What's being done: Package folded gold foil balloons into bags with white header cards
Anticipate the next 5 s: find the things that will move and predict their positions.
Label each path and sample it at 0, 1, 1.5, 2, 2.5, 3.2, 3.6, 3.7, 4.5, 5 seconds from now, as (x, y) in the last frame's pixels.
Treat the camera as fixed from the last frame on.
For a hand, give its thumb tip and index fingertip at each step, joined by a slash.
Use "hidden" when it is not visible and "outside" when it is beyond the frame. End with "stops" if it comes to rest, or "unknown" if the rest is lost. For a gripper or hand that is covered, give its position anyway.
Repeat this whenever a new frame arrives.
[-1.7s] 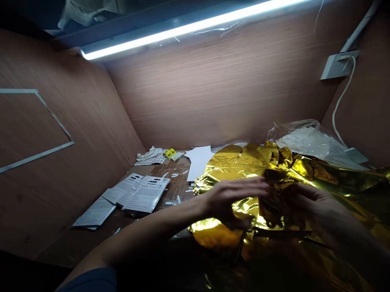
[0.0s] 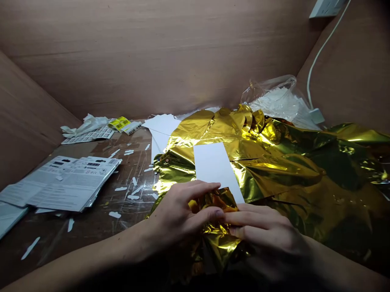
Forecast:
folded gold foil balloon: (216, 223) (227, 223) (227, 218) (226, 209) (230, 203) (230, 198) (226, 199) (228, 204) hidden hidden
white printed header card: (216, 174) (217, 183) (213, 180) (212, 176) (215, 171) (217, 174) (218, 164) (230, 182) (227, 199) (229, 201)
left hand: (220, 211)/(224, 187) (231, 245)/(235, 207) (237, 241)/(233, 202) (239, 232)/(234, 196) (236, 224)/(237, 192) (237, 222)/(247, 198) (242, 236)/(245, 199) (243, 236)/(250, 200) (244, 255)/(254, 213) (219, 189)/(219, 173)
right hand: (248, 245)/(228, 243) (245, 245)/(224, 224) (250, 243)/(225, 215) (247, 228)/(228, 205) (250, 220)/(231, 197) (222, 162)/(213, 149) (226, 164)/(221, 162) (236, 170)/(228, 172) (233, 193)/(225, 179) (237, 196)/(227, 181)

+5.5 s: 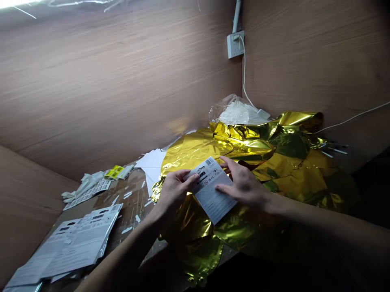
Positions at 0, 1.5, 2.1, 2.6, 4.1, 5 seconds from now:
white printed header card: (213, 190) outside outside outside outside outside
left hand: (202, 177)/(202, 180) outside outside outside outside/(200, 269) outside/(187, 266)
right hand: (217, 185)/(218, 157) outside outside outside (221, 281)/(202, 244) outside/(207, 284)

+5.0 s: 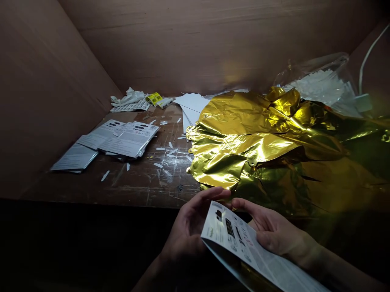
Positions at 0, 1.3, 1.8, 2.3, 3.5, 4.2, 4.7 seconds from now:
white printed header card: (244, 247) hidden hidden hidden (255, 122) stops
pile of flat gold foil balloons: (283, 154) (283, 154) (283, 154) (289, 135) (274, 145) stops

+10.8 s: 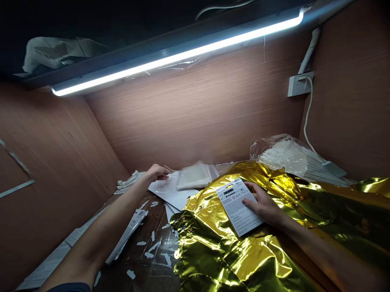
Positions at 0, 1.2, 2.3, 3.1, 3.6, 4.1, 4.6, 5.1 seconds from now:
single clear plastic bag: (171, 175) (186, 202) (175, 186) (163, 195) (188, 175) (189, 172) (198, 169) (203, 167)
left hand: (170, 166)/(169, 169) (179, 201)/(180, 198) (173, 187)/(170, 188) (158, 193)/(155, 192) (186, 168)/(184, 171) (188, 164)/(185, 165) (190, 161)/(189, 160) (193, 162)/(191, 159)
right hand: (242, 199)/(242, 185) (241, 200)/(240, 187) (241, 202)/(239, 192) (241, 201)/(239, 192) (241, 201)/(237, 190) stops

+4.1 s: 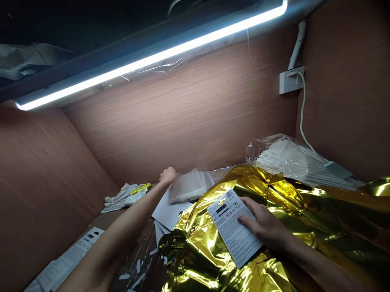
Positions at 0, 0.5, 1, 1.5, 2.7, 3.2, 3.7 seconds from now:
single clear plastic bag: (183, 182) (190, 180) (192, 180) (191, 193) hidden hidden hidden
left hand: (181, 173)/(177, 174) (181, 172)/(179, 170) (180, 176)/(179, 172) (181, 187)/(181, 184) (184, 175)/(181, 175) (185, 177)/(181, 178) unknown

